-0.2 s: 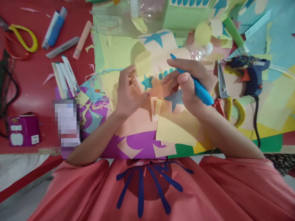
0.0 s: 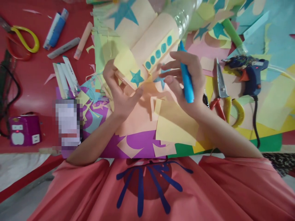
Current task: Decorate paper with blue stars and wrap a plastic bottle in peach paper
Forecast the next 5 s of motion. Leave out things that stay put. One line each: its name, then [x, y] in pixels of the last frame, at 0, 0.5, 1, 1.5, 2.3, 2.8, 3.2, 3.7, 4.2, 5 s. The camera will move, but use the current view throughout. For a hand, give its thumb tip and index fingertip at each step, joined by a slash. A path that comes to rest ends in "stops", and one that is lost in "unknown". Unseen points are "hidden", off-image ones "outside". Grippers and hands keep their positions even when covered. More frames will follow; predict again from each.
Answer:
blue marker: [186, 74] [184, 74] [193, 70] [188, 76] [182, 71] [223, 91] [191, 105] [190, 105] [197, 104] [209, 105]
plastic bottle airplane with peach paper and blue stars: [151, 49] [147, 48] [145, 68] [144, 87] [141, 89] stops
left hand: [142, 89]/[117, 64] [159, 105]/[162, 87] [157, 107]/[158, 100] [145, 101]/[153, 93] [150, 103]/[162, 94] [148, 102]/[164, 94] [147, 101]/[164, 93] [148, 100]/[161, 95] [147, 99]/[164, 95] [146, 101]/[163, 95]
right hand: [165, 82]/[168, 59] [164, 95]/[171, 52] [169, 71]/[178, 54] [161, 86]/[165, 65] [167, 72]/[167, 61] [199, 90]/[192, 79] [174, 102]/[173, 101] [174, 103]/[174, 100] [179, 99]/[179, 99] [185, 100]/[188, 98]

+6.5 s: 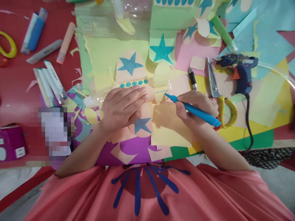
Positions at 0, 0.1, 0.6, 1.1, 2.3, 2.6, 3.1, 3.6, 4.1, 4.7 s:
blue marker: [193, 110] [192, 110] [183, 115] [190, 118] [185, 106] [185, 108] [184, 112] [186, 104] [186, 106] [192, 112]
right hand: [172, 104]/[175, 105] [173, 105]/[174, 107] [165, 110]/[168, 113] [170, 113]/[172, 114] [173, 104]/[170, 102] [173, 104]/[170, 105] [171, 107]/[169, 110] [175, 103]/[172, 101] [175, 102]/[172, 102] [180, 104]/[179, 112]

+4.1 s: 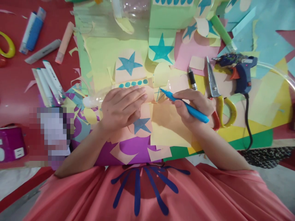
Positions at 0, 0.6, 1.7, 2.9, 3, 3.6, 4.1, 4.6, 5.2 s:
blue marker: [185, 106] [191, 112] [178, 110] [195, 110] [196, 110] [185, 105] [187, 106] [186, 104] [192, 106]
right hand: [174, 102]/[171, 101] [180, 104]/[179, 112] [167, 109]/[164, 108] unknown

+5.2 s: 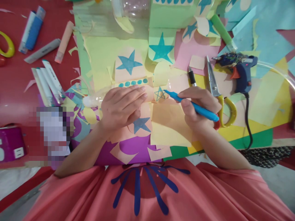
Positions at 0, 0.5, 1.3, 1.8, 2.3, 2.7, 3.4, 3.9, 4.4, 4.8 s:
blue marker: [192, 105] [191, 108] [191, 107] [190, 108] [187, 108] [190, 107] [176, 109] [178, 109] [179, 109] [180, 110]
right hand: [179, 101]/[175, 100] [173, 100]/[172, 101] [173, 99]/[172, 100] [172, 100]/[169, 101] [171, 100]/[168, 101] [174, 100]/[172, 100] [160, 108]/[160, 104] [161, 107]/[162, 103] [162, 106]/[163, 102] [163, 106]/[164, 102]

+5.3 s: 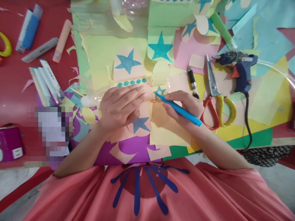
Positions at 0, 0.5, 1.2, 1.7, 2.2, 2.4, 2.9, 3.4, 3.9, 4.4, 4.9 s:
blue marker: [179, 109] [181, 107] [183, 109] [184, 108] [185, 110] [185, 109] [185, 109] [186, 109] [186, 109] [189, 111] [186, 107]
left hand: [137, 105]/[149, 97] [137, 105]/[149, 97] [138, 105]/[149, 98] [138, 105]/[150, 98] [137, 105]/[149, 97] [137, 105]/[151, 98] [137, 105]/[149, 97] [137, 104]/[151, 97] [137, 106]/[151, 97] [136, 105]/[153, 97] [138, 103]/[148, 88]
right hand: [162, 106]/[162, 104] [165, 104]/[166, 101] [166, 104]/[165, 104] [167, 103]/[169, 102] [167, 104]/[167, 104] [168, 103]/[167, 104] [168, 104]/[169, 104] [169, 102]/[170, 103] [169, 102]/[169, 104] [171, 102]/[172, 102] [171, 102]/[170, 98]

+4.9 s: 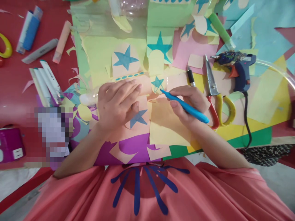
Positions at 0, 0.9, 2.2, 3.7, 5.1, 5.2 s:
right hand: [170, 101]/[169, 97] [166, 102]/[163, 100] [167, 101]/[165, 102] [170, 99]/[168, 100] [170, 99]/[170, 100] [171, 98]/[171, 100]

